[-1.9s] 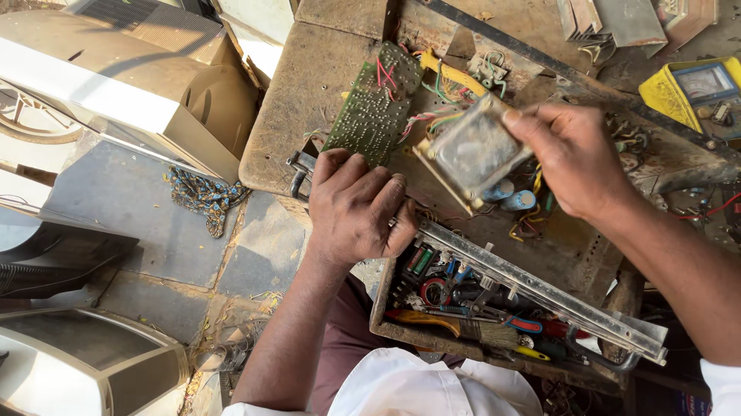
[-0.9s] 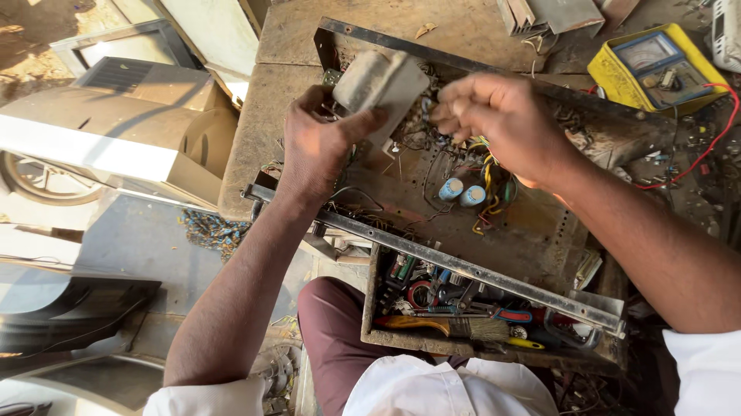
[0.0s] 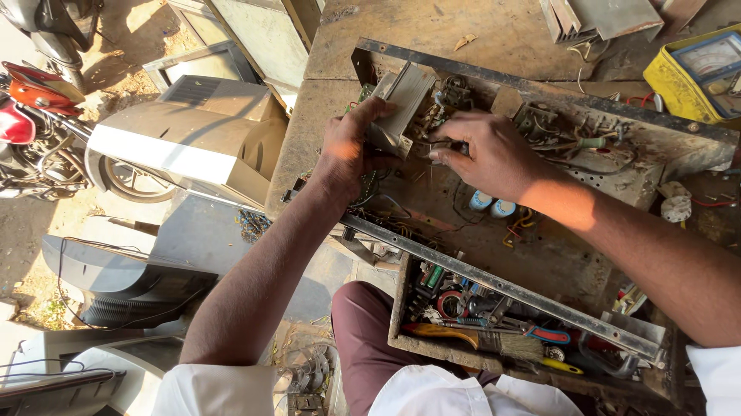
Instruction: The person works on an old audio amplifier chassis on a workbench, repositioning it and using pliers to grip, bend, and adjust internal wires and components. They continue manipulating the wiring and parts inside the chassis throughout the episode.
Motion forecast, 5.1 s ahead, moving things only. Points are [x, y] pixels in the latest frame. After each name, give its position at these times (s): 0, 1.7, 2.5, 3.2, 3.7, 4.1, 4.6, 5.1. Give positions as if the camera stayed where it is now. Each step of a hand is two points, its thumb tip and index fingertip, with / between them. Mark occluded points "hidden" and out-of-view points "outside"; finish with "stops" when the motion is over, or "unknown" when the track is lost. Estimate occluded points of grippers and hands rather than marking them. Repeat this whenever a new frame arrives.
grey metal transformer: [402, 106] hidden [382, 138] [392, 99] [387, 103] [389, 105] [395, 98] [396, 98]
pliers with blue and orange handles: hidden hidden hidden hidden [300, 311] [263, 337] [466, 162] [447, 159]
right hand: [403, 146]/[407, 126] [511, 216]/[516, 157] [539, 348]/[523, 307] [522, 380]/[526, 354] [332, 334]/[321, 316] [290, 335]/[259, 295] [451, 180]/[466, 187] [420, 163]/[440, 181]

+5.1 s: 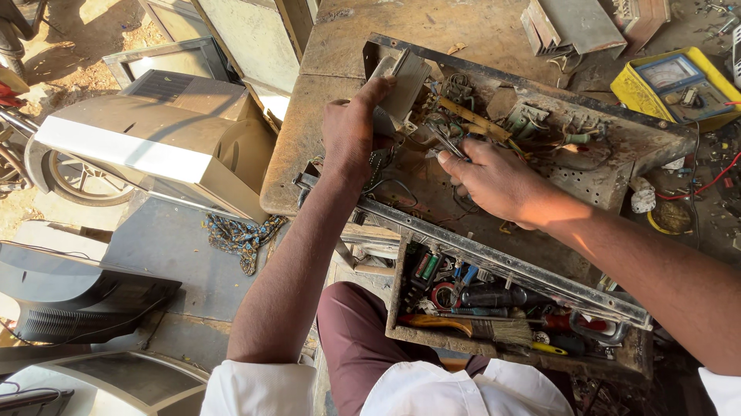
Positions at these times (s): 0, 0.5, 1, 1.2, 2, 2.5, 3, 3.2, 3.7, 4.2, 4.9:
pliers with blue and orange handles: [452, 147] [451, 146] [450, 148] [449, 147] [449, 144] [466, 159] [471, 179] [465, 163] [452, 160] [451, 158] [459, 144]
left hand: [385, 81]/[388, 105] [386, 80]/[387, 106] [387, 79]/[390, 104] [386, 79]/[389, 103] [383, 80]/[388, 101] [366, 78]/[381, 88] [374, 83]/[383, 96] stops
right hand: [428, 149]/[442, 169] [428, 146]/[445, 172] [424, 148]/[448, 172] [423, 148]/[446, 173] [420, 136]/[443, 173] [446, 150]/[451, 177] [460, 198]/[455, 194] [452, 185]/[450, 179] [433, 170]/[443, 173] [433, 157]/[435, 166] [441, 140]/[446, 169]

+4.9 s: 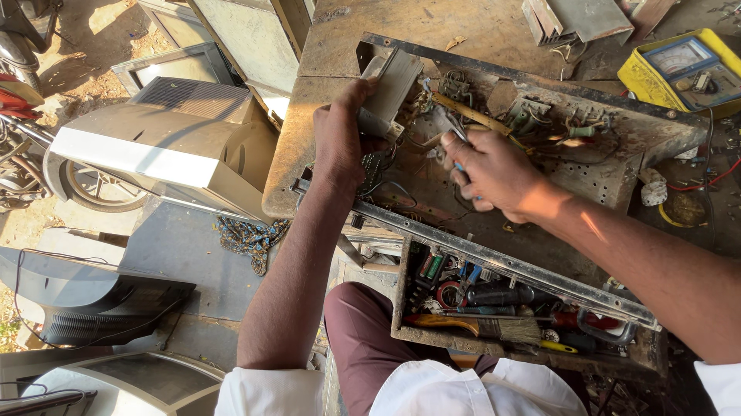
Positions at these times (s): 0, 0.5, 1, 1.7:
grey metal transformer: [391, 92] [375, 89] [369, 90] [365, 94]
pliers with blue and orange handles: [457, 141] [502, 165] [513, 188] [420, 200]
left hand: [365, 85]/[380, 94] [332, 72]/[369, 85] [314, 73]/[368, 90] [312, 74]/[364, 87]
right hand: [438, 138]/[445, 167] [487, 157]/[480, 170] [503, 170]/[486, 172] [442, 215]/[459, 195]

